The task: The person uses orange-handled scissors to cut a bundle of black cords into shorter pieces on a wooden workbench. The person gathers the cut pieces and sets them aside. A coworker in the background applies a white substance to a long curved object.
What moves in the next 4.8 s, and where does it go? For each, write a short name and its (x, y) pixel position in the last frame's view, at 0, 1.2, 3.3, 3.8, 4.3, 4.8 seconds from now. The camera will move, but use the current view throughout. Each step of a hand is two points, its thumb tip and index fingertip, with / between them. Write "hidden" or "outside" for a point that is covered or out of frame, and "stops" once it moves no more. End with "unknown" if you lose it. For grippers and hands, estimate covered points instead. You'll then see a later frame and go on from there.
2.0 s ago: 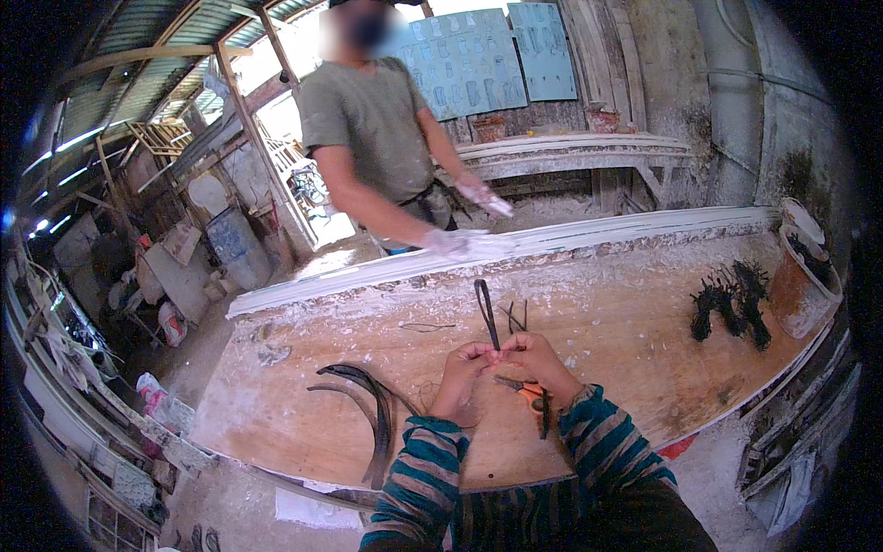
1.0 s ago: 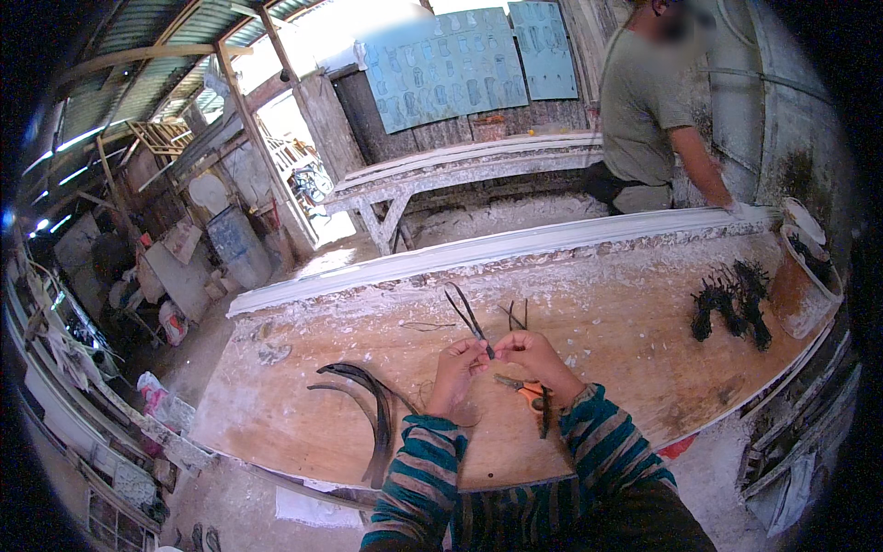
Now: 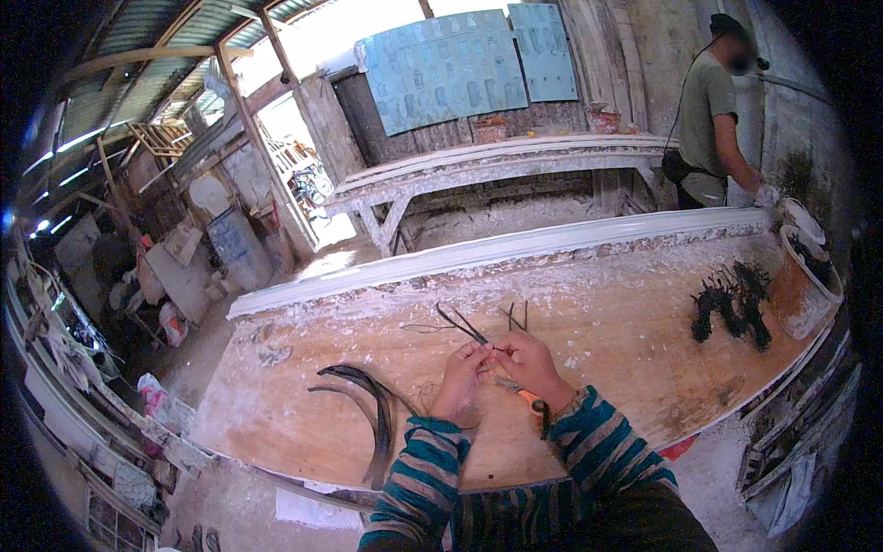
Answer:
black rubber cord loop: (464, 326) (464, 321) (514, 325) (522, 328) (530, 336) (529, 335)

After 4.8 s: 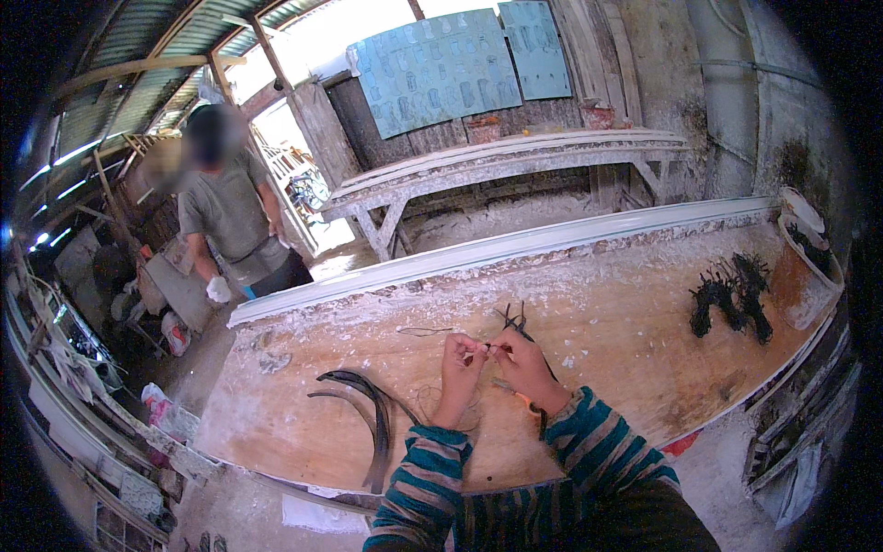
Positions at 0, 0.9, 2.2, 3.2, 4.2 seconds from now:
black rubber cord loop: (524, 335) (496, 365) hidden (489, 348) (489, 348)

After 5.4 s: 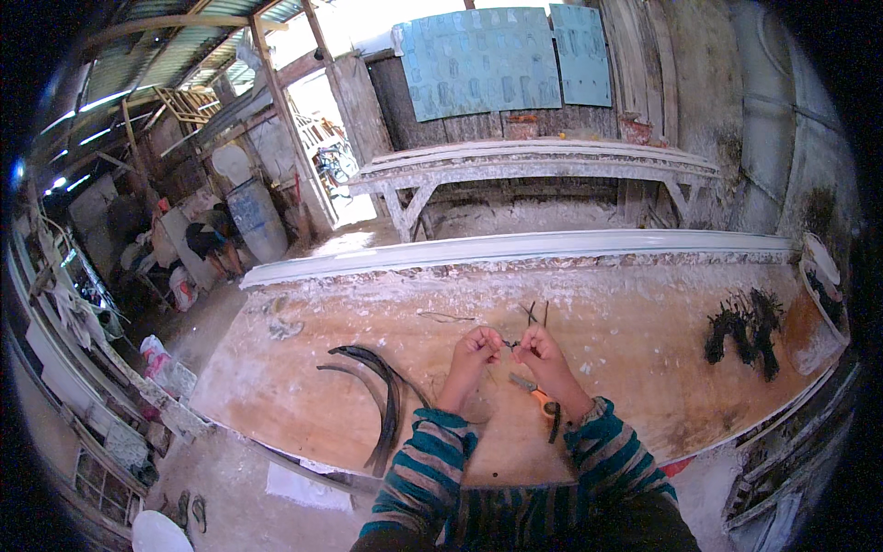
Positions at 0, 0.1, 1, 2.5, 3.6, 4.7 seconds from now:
black rubber cord loop: (509, 344) (506, 342) (502, 342) (538, 332) (519, 334) (508, 334)
left hand: (498, 336)/(498, 338) (497, 335)/(500, 336) (510, 344)/(515, 342) (521, 350)/(524, 340) (501, 337)/(500, 342) (488, 333)/(487, 335)
right hand: (517, 350)/(524, 345) (518, 348)/(524, 343) (517, 347)/(518, 349) (532, 335)/(541, 335) (539, 331)/(535, 324) (528, 341)/(530, 340)

